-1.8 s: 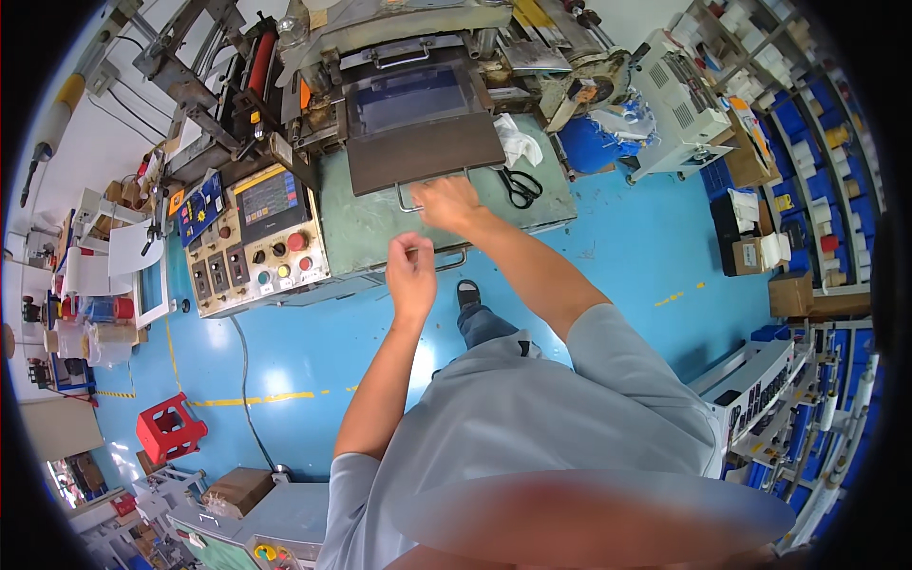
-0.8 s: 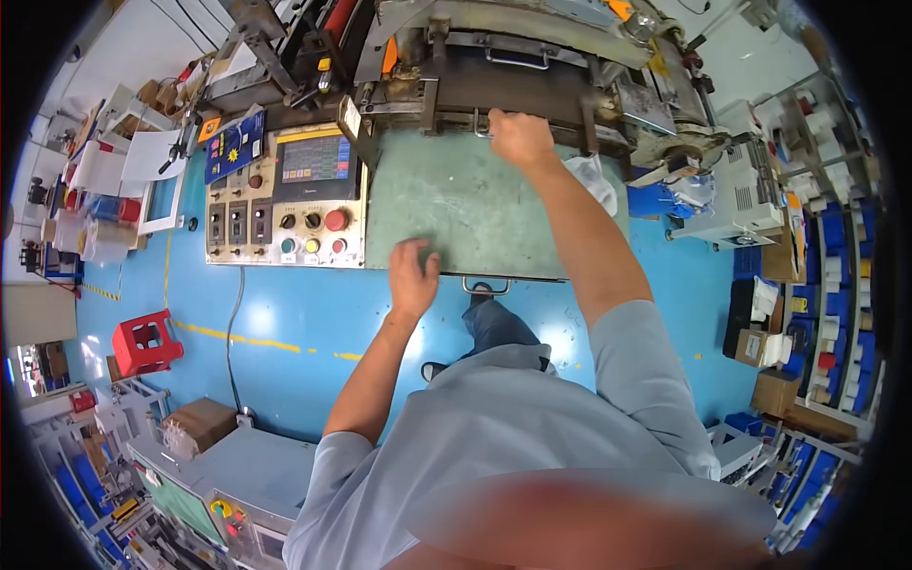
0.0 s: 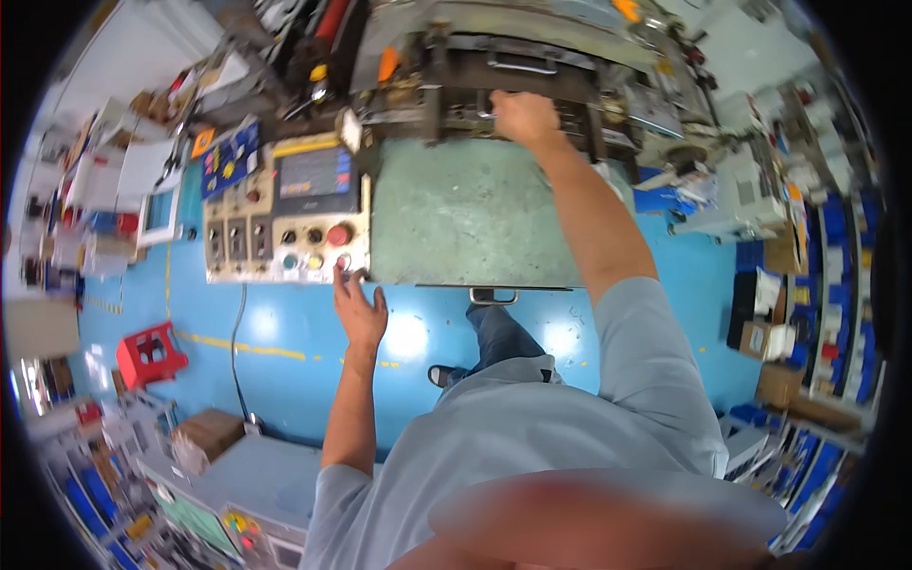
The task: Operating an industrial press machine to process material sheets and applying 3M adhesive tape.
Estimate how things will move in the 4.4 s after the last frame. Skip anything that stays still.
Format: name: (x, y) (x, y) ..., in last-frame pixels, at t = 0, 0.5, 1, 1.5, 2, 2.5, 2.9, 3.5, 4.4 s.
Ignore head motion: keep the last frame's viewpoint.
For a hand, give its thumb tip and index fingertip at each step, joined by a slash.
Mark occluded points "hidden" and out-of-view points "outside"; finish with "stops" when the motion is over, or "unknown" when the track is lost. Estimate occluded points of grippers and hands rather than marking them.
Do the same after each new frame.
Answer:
dark metal press tray with handle and blue sheet: (516, 77) (525, 81) (526, 77) (520, 80) (525, 80) (521, 82) (524, 91) (525, 105) (527, 152)
left hand: (380, 288)/(363, 267) (372, 281)/(367, 271) (382, 282)/(371, 274) (436, 240)/(427, 244) stops
right hand: (506, 110)/(505, 103) (514, 104)/(516, 98) (509, 106)/(508, 101) (509, 110)/(505, 101) (510, 116)/(508, 110) (487, 130)/(505, 124) (490, 155)/(509, 145) (496, 200)/(513, 190) (498, 270)/(518, 272)

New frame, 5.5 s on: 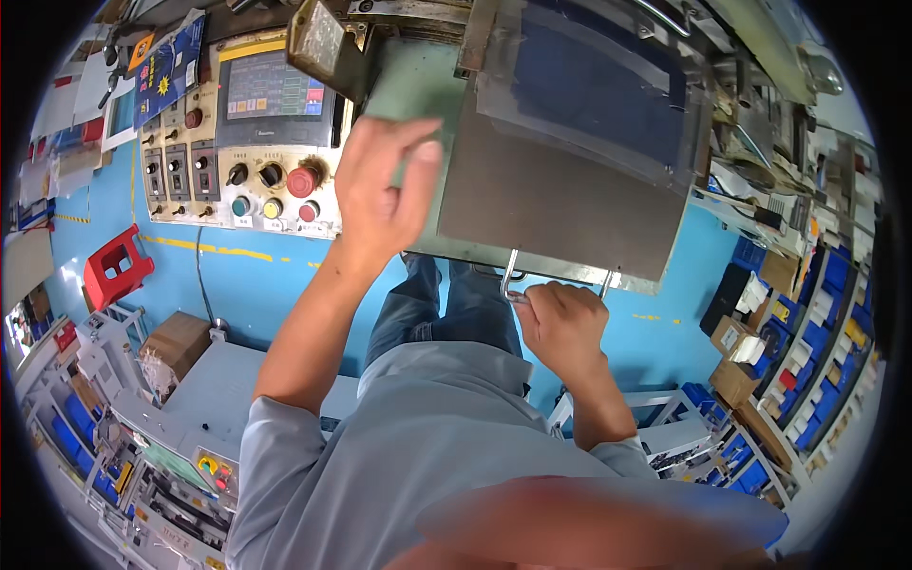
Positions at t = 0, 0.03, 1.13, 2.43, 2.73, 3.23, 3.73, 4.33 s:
dark metal press tray with handle and blue sheet: (577, 142) (575, 144) (574, 151) (570, 173) stops
left hand: (426, 154)/(426, 144) (443, 143)/(444, 124) (483, 117)/(482, 81) (468, 171)/(474, 148) (452, 166)/(456, 150) (460, 168)/(470, 130) (452, 126)/(439, 123) (461, 129)/(449, 110)
right hand: (524, 298)/(537, 303) (523, 301)/(535, 304) (498, 310)/(527, 311) (491, 342)/(517, 346) (495, 342)/(518, 342) (501, 348)/(516, 342) (503, 348)/(514, 341) (502, 336)/(514, 336)

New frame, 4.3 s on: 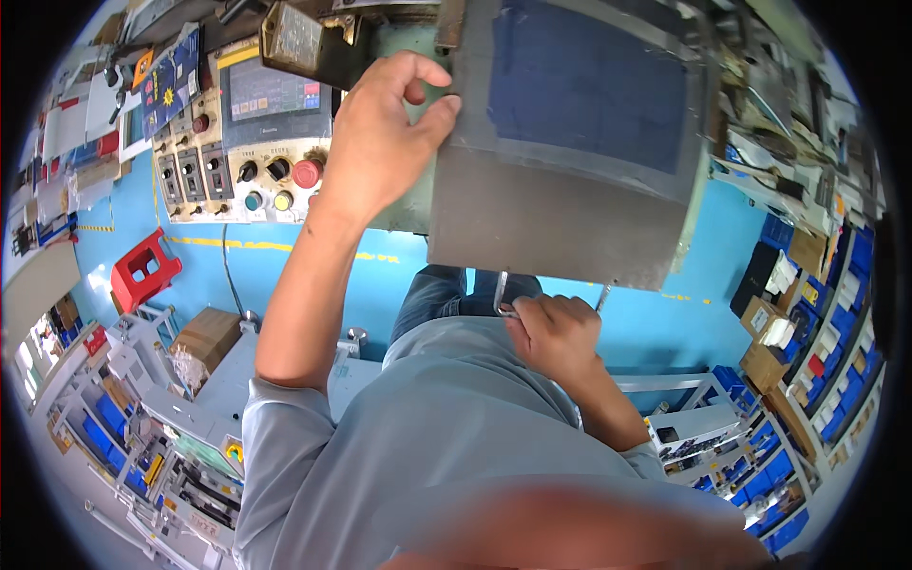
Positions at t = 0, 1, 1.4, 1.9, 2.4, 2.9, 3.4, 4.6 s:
dark metal press tray with handle and blue sheet: (570, 150) (613, 158) stops
left hand: (451, 107)/(436, 89) (410, 108)/(417, 75) (395, 113)/(391, 79) (462, 101)/(447, 91) (477, 144)/(458, 134) (277, 331)/(269, 321) (327, 387)/(326, 383) (599, 364)/(599, 352)
right hand: (514, 316)/(526, 316) (592, 339)/(603, 338) (681, 295)/(689, 296) (690, 277)/(694, 275) (687, 275)/(690, 270) (306, 364)/(297, 363) (281, 375)/(278, 371) (512, 429)/(508, 426)

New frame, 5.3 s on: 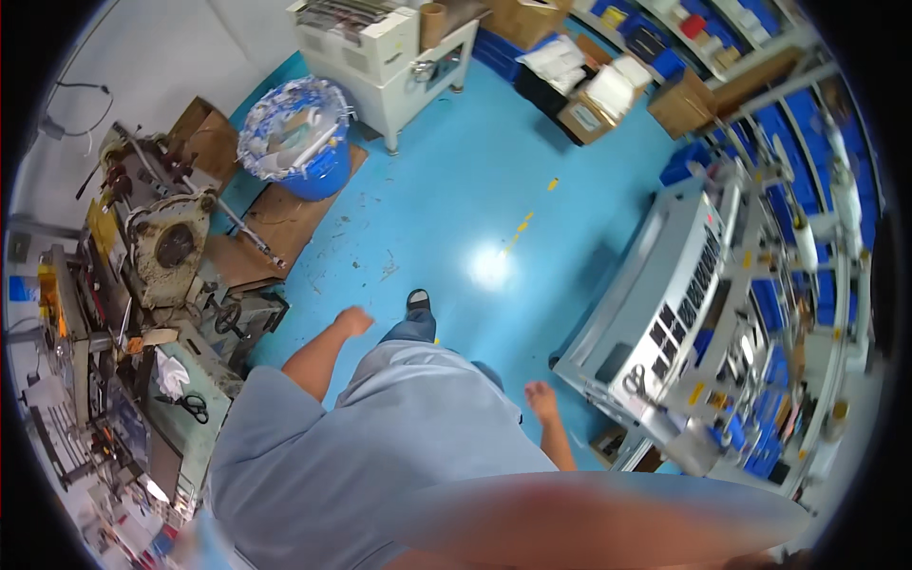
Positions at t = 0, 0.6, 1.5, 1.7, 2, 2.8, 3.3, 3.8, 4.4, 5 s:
large black-handled scissors: (184, 403) (184, 403) (184, 403) (184, 403) (184, 403) (184, 403) (184, 403) (193, 398) (202, 394) (236, 412)
tan 3M adhesive sheet: (304, 125) (304, 125) (305, 134) (309, 135) (301, 126) (322, 146) (339, 279) (436, 386) (410, 557) outside
left hand: (371, 322)/(365, 323) (362, 200)/(363, 210) (315, 136)/(317, 149) (318, 139)/(320, 150) (308, 135)/(309, 139) (347, 141)/(343, 143) (359, 256)/(352, 256) (431, 373)/(429, 365) (405, 537)/(405, 539) outside
right hand: (526, 386)/(528, 386) (576, 217)/(575, 220) (470, 151)/(474, 155) (468, 146)/(473, 151) (453, 127)/(459, 133) (355, 115)/(359, 119) (328, 243)/(328, 246) (278, 371)/(276, 372) (205, 397)/(192, 384) (236, 399)/(244, 405)

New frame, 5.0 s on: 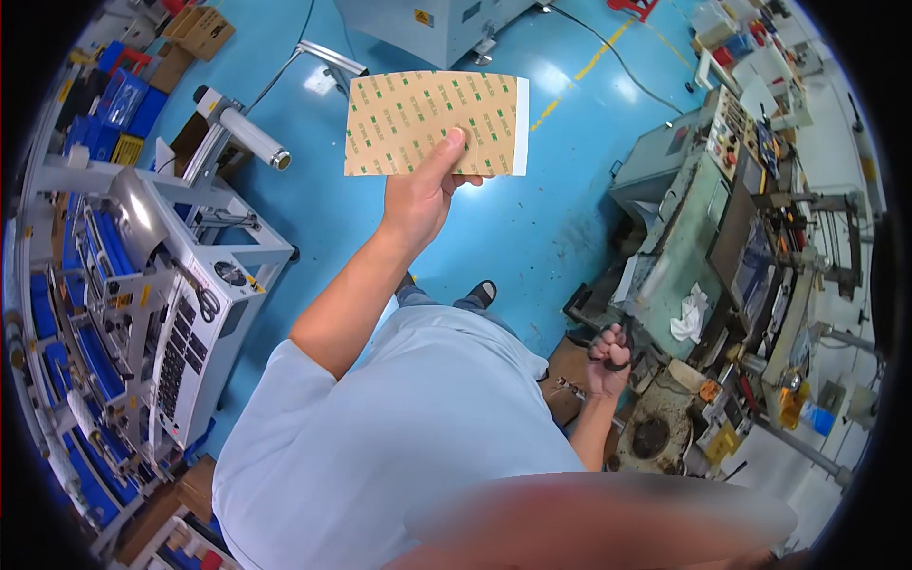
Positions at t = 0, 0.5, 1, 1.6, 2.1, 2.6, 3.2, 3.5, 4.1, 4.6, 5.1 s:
large black-handled scissors: (624, 339) (539, 276) (505, 261) (507, 267) (513, 274) (534, 285) (530, 295) (530, 290) (532, 284) stops
tan 3M adhesive sheet: (436, 124) (421, 101) (418, 109) (422, 111) (408, 93) (455, 81) (489, 72) (483, 66) (498, 60) (511, 66) (521, 65)
left hand: (450, 133)/(459, 112) (437, 104)/(445, 89) (435, 113)/(450, 99) (435, 123)/(448, 98) (415, 107)/(429, 84) (435, 102)/(449, 94) (438, 81)/(441, 69) (398, 97)/(369, 35) (447, 165)/(451, 84) (461, 165)/(464, 75) (463, 166)/(474, 68)
right hand: (621, 341)/(616, 325) (536, 376)/(514, 302) (488, 347)/(487, 293) (483, 349)/(488, 301) (498, 353)/(494, 307) (552, 377)/(533, 326) (537, 384)/(531, 337) (533, 381)/(529, 332) stops

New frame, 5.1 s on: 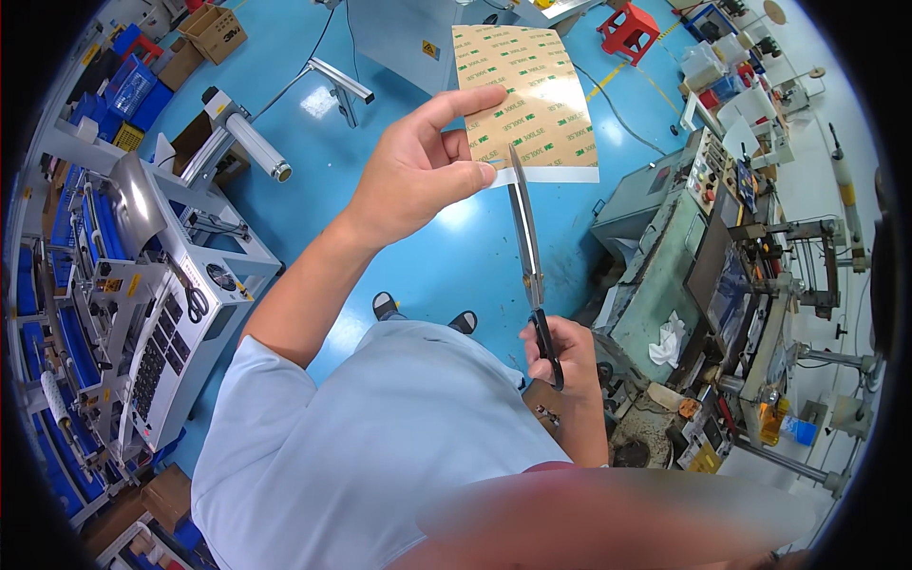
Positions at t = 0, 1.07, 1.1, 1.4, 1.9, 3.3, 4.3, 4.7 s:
large black-handled scissors: (536, 291) (629, 344) (631, 340) (668, 325) (664, 326) stops
tan 3M adhesive sheet: (526, 101) (552, 257) (558, 260) (574, 280) (658, 300) stops
small cut piece of 3M tape: hidden (558, 304) (566, 311) (588, 324) (608, 300) (566, 514) stops
left hand: (486, 176)/(499, 98) (553, 299)/(570, 262) (563, 307)/(581, 271) (588, 321)/(605, 294) (612, 298)/(615, 288) (565, 513)/(569, 516) (568, 514)/(563, 511) (569, 511)/(563, 508)
right hand: (526, 378)/(523, 333) (613, 334)/(607, 344) (619, 334)/(613, 344) (643, 322)/(638, 319) (653, 323)/(655, 327) (562, 513)/(561, 511) (553, 520)/(552, 515) (530, 533)/(530, 533)

